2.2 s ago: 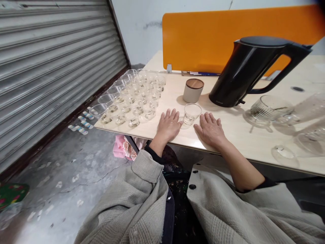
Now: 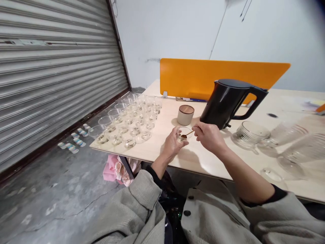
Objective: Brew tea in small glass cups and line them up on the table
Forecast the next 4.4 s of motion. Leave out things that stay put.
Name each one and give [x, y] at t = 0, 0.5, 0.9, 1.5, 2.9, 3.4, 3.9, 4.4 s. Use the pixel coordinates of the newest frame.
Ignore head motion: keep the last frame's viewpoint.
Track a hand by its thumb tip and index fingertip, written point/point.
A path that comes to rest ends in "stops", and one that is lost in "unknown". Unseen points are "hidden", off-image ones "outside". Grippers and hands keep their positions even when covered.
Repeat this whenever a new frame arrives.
long thin metal spoon: [189, 134] [187, 135] [188, 136] [190, 134] [270, 125] [255, 135] [259, 135] [259, 135]
left hand: [190, 142]/[181, 127] [191, 143]/[182, 128] [191, 143]/[182, 128] [190, 144]/[182, 128] [190, 144]/[180, 126] [189, 145]/[177, 126] [174, 131]/[171, 125] [172, 136]/[173, 128]
right hand: [194, 128]/[194, 134] [193, 131]/[194, 137] [196, 134]/[192, 138] [196, 136]/[191, 137] [290, 130]/[281, 127] [262, 123]/[258, 134] [261, 134]/[268, 130] [196, 142]/[196, 134]

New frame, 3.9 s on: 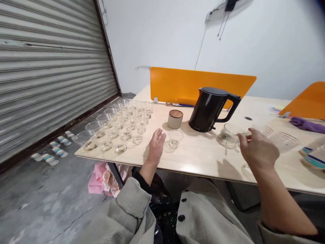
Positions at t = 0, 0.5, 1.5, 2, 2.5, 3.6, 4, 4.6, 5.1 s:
left hand: [164, 134]/[161, 128] [163, 139]/[163, 132] [167, 145]/[165, 137] stops
right hand: [238, 133]/[243, 129] [185, 144]/[185, 136] [182, 145]/[187, 138] [183, 146]/[187, 138] [183, 147]/[187, 140] stops

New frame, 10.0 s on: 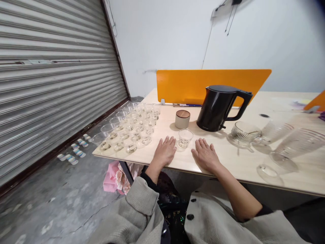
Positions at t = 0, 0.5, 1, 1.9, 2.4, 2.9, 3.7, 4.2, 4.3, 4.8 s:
small clear cup with tea: [185, 139] [185, 139] [185, 139] [161, 144] [141, 146] [141, 146] [142, 150] stops
empty small clear cup: [270, 174] [270, 174] [270, 174] [270, 174] [270, 174] [270, 174] [270, 174] [270, 174] [279, 171] [223, 156]

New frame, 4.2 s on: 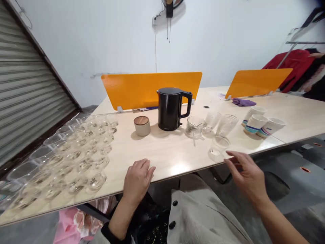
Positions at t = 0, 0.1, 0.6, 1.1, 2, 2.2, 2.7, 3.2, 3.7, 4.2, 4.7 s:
empty small clear cup: [219, 148] [219, 148] [183, 150] [147, 145] stops
grey canister with wooden lid: [142, 125] [142, 125] [142, 125] [142, 125] [142, 125] [142, 125] [142, 125] [142, 125] [142, 125] [141, 124] [149, 124]
left hand: [152, 167]/[151, 163] [152, 163]/[151, 159] [150, 160]/[148, 153] [144, 158]/[143, 149] [146, 159]/[144, 151] [146, 159]/[145, 151] [145, 159]/[145, 151] [146, 159]/[145, 152] [146, 157]/[138, 146] [152, 149]/[139, 135] [154, 147]/[146, 137]
right hand: [225, 160]/[223, 152] [228, 154]/[226, 147] [191, 143]/[188, 143] [149, 144]/[146, 147] [186, 96]/[187, 98] [182, 95]/[185, 98] [188, 97]/[189, 96] unknown

